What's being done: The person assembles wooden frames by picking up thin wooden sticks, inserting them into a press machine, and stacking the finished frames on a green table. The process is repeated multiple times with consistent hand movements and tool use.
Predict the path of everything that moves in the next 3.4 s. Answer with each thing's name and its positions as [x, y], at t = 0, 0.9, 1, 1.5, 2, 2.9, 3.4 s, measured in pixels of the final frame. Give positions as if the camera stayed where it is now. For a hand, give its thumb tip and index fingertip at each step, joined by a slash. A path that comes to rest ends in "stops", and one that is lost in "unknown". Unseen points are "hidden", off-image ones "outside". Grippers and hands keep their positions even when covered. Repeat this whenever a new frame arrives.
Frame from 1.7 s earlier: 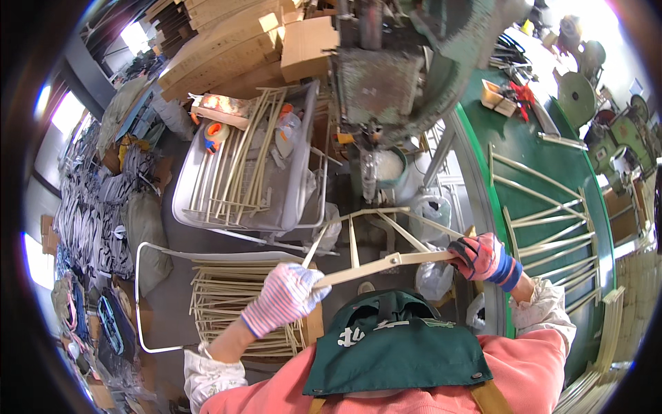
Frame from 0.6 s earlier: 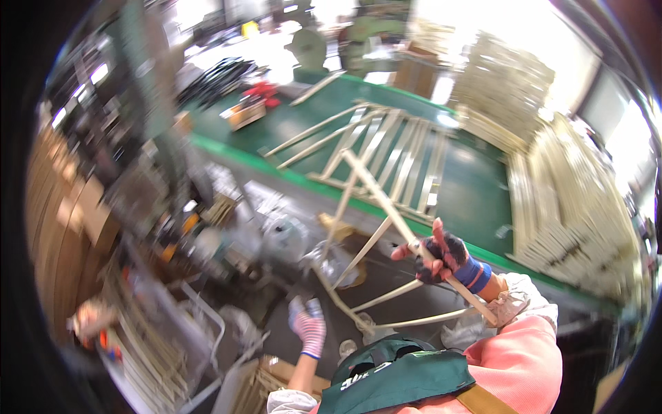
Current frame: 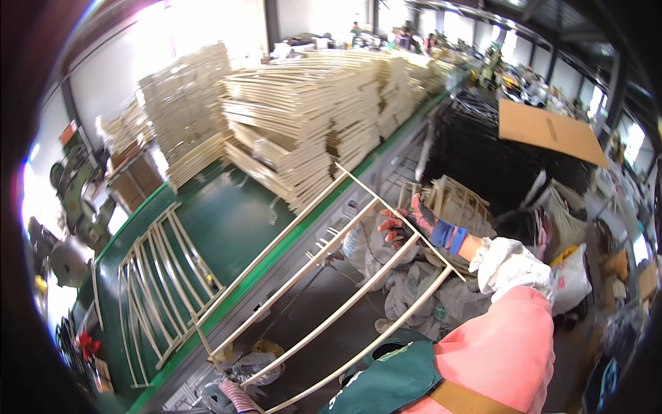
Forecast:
assembled cream four-rod frame: [316, 292] [422, 256] [436, 269] [464, 238] [467, 224] [465, 225] [462, 230]
left hand: [218, 367]/[229, 371] [333, 231]/[335, 240] [347, 237]/[351, 247] [394, 187]/[385, 182] [447, 206]/[444, 210] [445, 230]/[439, 229] [445, 242]/[439, 236]
right hand: [419, 193]/[383, 214] [497, 267]/[496, 265] [512, 285]/[511, 285] [541, 299]/[528, 300] [465, 280]/[462, 281] [463, 265]/[462, 267] [465, 274]/[463, 275]

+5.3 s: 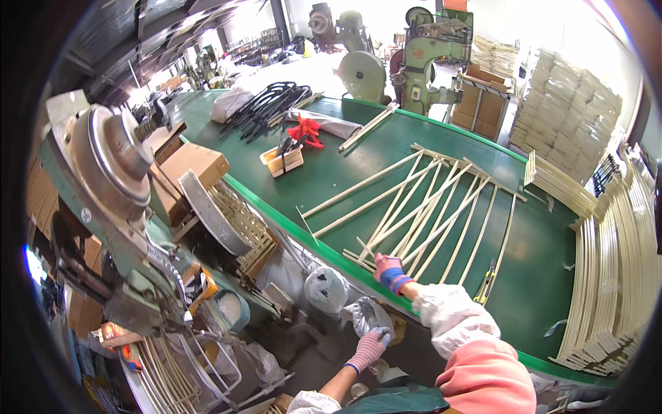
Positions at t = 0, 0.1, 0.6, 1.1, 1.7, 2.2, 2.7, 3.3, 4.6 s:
cream two-rod half frame: [422, 215] [430, 210] [534, 159] [489, 159] [254, 376] [248, 392] [232, 393] [209, 377] [213, 351]
cream two-rod half frame: [427, 218] [435, 214] [537, 162] [492, 166] [251, 374] [255, 381] [249, 385] [226, 380] [213, 352]
left hand: [387, 339]/[387, 333] [378, 327]/[378, 321] [389, 271]/[377, 252] [396, 276]/[351, 254] [273, 374]/[236, 359] [252, 372]/[254, 368] [253, 380]/[256, 375] [222, 372]/[226, 369] [209, 332]/[210, 333]
right hand: [377, 270]/[380, 259] [398, 270]/[404, 254] [606, 143]/[610, 135] unknown

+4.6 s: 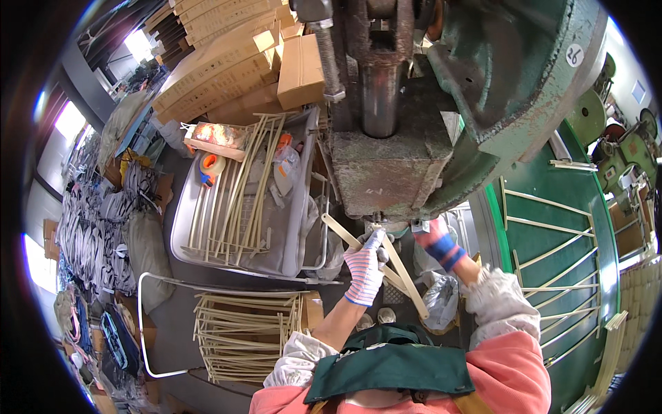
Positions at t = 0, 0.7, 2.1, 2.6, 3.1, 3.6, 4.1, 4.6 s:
cream two-rod half frame: [403, 274] [407, 273] [343, 308] [343, 308] [343, 308] [389, 261] [398, 254] [393, 267]
cream two-rod half frame: [364, 255] [363, 254] [279, 338] [230, 388] [298, 367] [348, 312] [349, 275] [347, 272]
left hand: [380, 232]/[380, 234] [378, 231]/[379, 234] [238, 350]/[234, 356] outside [309, 369]/[316, 352] [356, 273]/[362, 293] [370, 239]/[371, 255] [369, 239]/[366, 259]
right hand: [412, 237]/[409, 227] [395, 227]/[384, 221] [343, 293]/[343, 280] [310, 315]/[310, 310] [327, 383]/[331, 392] [391, 260]/[387, 240] [404, 253]/[391, 232] [398, 260]/[387, 239]

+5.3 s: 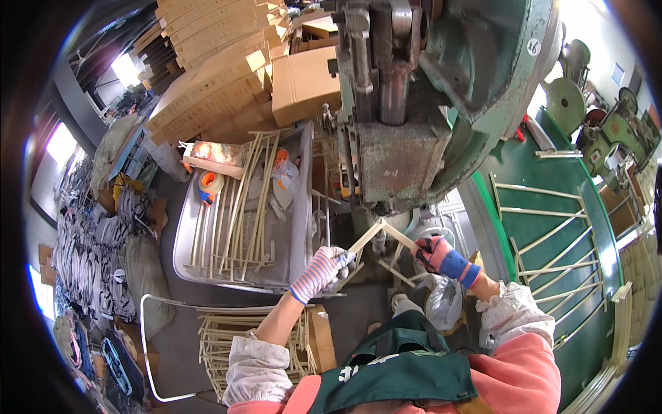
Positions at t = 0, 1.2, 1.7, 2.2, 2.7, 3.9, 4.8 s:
cream two-rod half frame: [401, 252] [306, 290] [393, 317] [430, 273] [410, 252] [409, 261] [415, 264]
cream two-rod half frame: [349, 259] [308, 343] [380, 359] [386, 337] [385, 274] [378, 281] [381, 276]
left hand: [351, 255]/[351, 265] [183, 280]/[186, 284] [309, 359]/[308, 357] [410, 305]/[415, 308] [389, 226]/[389, 237] [384, 245]/[387, 242] [380, 240]/[381, 228]
right hand: [414, 252]/[413, 257] [454, 268]/[449, 260] [485, 278]/[474, 264] [445, 254]/[441, 246] [424, 249]/[416, 243] [403, 223]/[392, 221] [389, 237]/[381, 224]

